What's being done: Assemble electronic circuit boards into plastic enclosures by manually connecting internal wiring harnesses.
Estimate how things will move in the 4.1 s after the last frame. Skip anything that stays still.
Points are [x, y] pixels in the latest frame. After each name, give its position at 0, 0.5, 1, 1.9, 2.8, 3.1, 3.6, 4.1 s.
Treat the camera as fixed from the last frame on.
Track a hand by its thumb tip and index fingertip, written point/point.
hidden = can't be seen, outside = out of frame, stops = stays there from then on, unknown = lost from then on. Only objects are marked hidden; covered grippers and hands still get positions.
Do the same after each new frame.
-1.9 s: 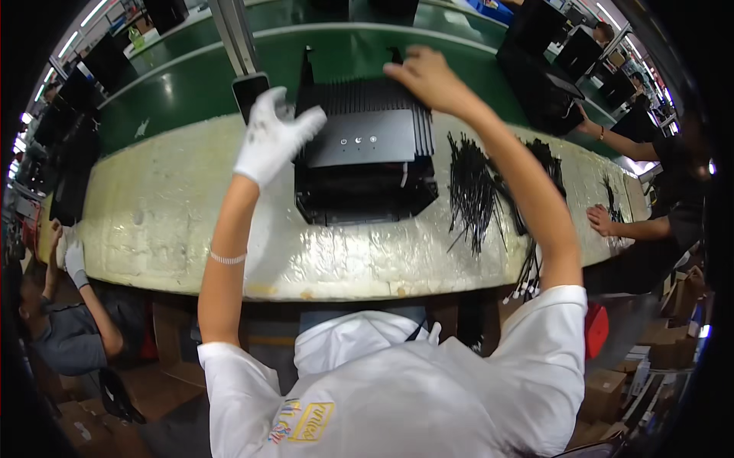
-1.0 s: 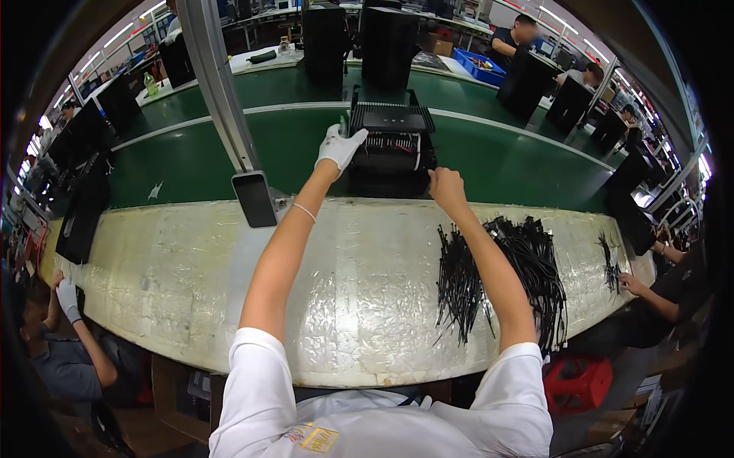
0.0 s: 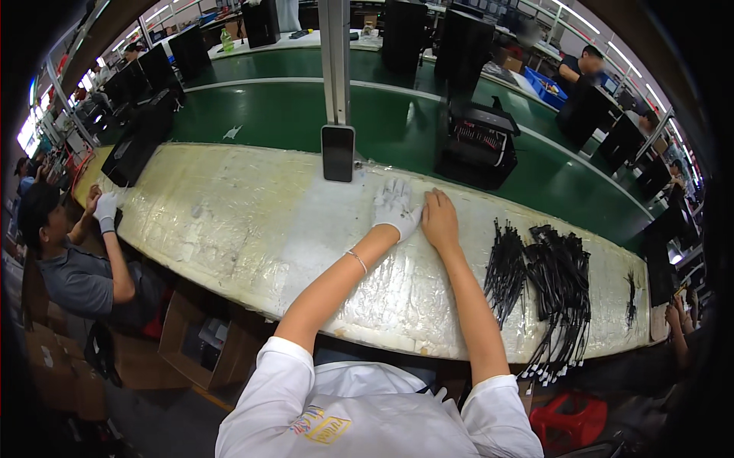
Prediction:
right hand: [427, 205]/[429, 193] [427, 206]/[431, 195] [426, 206]/[430, 196] [426, 207]/[430, 197] [514, 371]/[495, 379] [426, 407]/[408, 411] [343, 419]/[316, 425] [240, 454]/[166, 442]

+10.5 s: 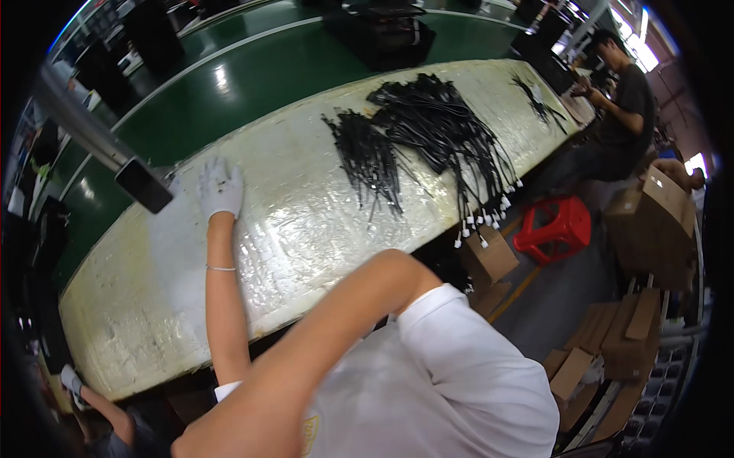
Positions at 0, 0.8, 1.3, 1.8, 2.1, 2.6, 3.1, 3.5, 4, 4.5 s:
right hand: outside [406, 431]/outside outside unknown

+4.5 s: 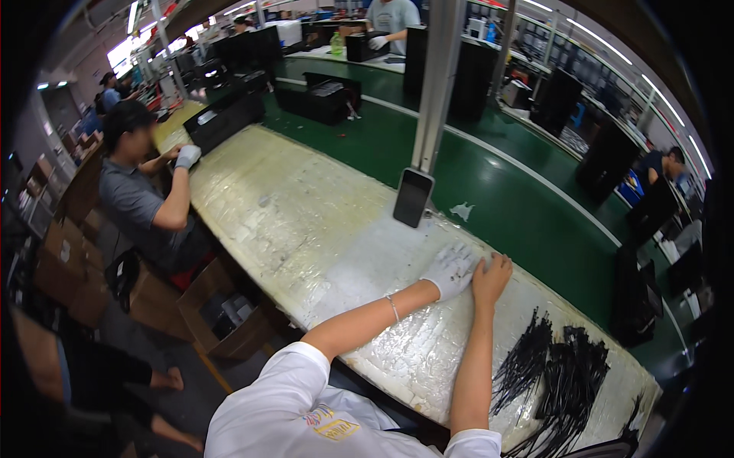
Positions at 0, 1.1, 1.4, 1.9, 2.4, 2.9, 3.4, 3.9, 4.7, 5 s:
black plastic enclosure: [225, 119] [225, 119] [225, 119] [225, 119] [225, 119] [277, 228] [408, 328] [469, 293] stops
black cover with circuit board: hidden hidden hidden [190, 134] [190, 134] [260, 207] [394, 364] [485, 276] [408, 378] [409, 375]
left hand: [470, 274]/[472, 254] [471, 276]/[474, 258] [473, 276]/[476, 256] [435, 344]/[447, 314] [221, 345]/[235, 316] [233, 208]/[240, 198] [349, 339]/[354, 309] [451, 232]/[445, 224] [347, 382]/[365, 366] [376, 339]/[385, 320]

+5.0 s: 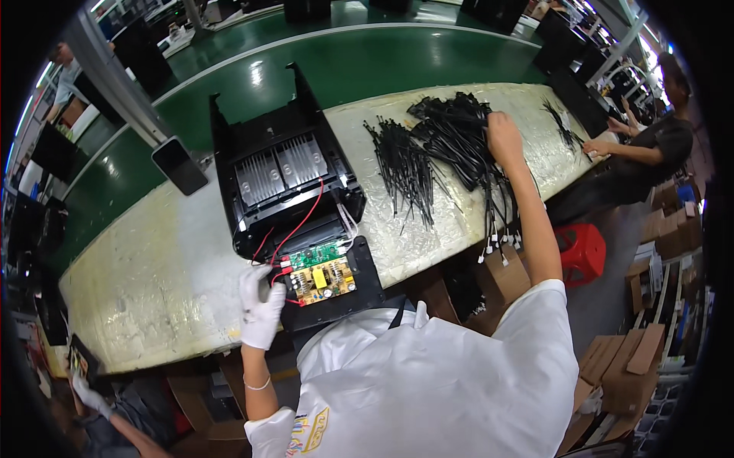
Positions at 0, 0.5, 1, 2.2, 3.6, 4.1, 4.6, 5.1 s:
bundled black power cord: [486, 132] [515, 102] [271, 207] [294, 144] [315, 147] stops
black zip tie: hidden hidden hidden hidden [389, 202] [373, 207] [365, 218] [349, 227]
left hand: [278, 288]/[264, 268] [309, 294]/[287, 266] [314, 216]/[312, 182] [270, 130]/[272, 121] [352, 249]/[345, 245] [348, 231]/[353, 225] [339, 232]/[337, 233] [338, 230]/[333, 230]
right hand: [486, 127]/[490, 117] [531, 131]/[531, 113] [338, 233]/[325, 184] [363, 252]/[364, 246] [386, 195]/[384, 188] [373, 208]/[370, 209] [379, 221]/[373, 216] [366, 241]/[363, 236]

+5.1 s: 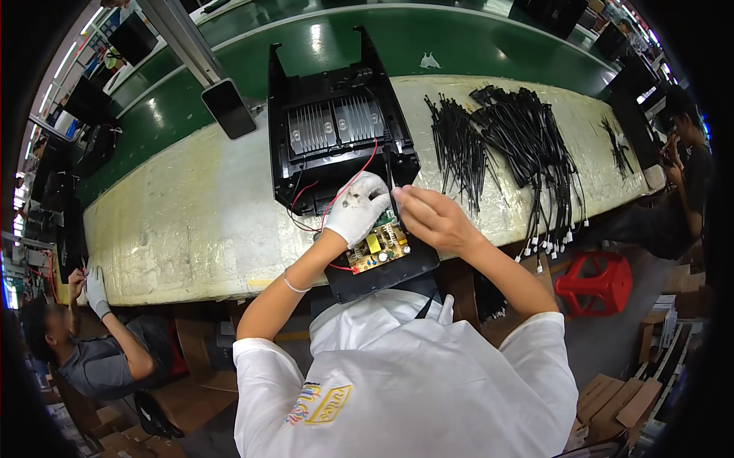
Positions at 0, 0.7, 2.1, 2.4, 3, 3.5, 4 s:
black zip tie: [396, 197] [410, 202] [414, 201] [419, 200] [411, 201] [413, 194] [408, 193]
left hand: [385, 198]/[379, 197] [387, 207]/[408, 193] [395, 212]/[414, 192] [401, 207]/[408, 200] [409, 197]/[384, 182] [404, 192]/[384, 190] [339, 301]/[333, 281]
right hand: [411, 215]/[410, 209] [411, 208]/[413, 199] [414, 212]/[416, 208] [429, 203]/[429, 203] [410, 208]/[422, 205] [428, 203]/[435, 198] [426, 206]/[425, 189]

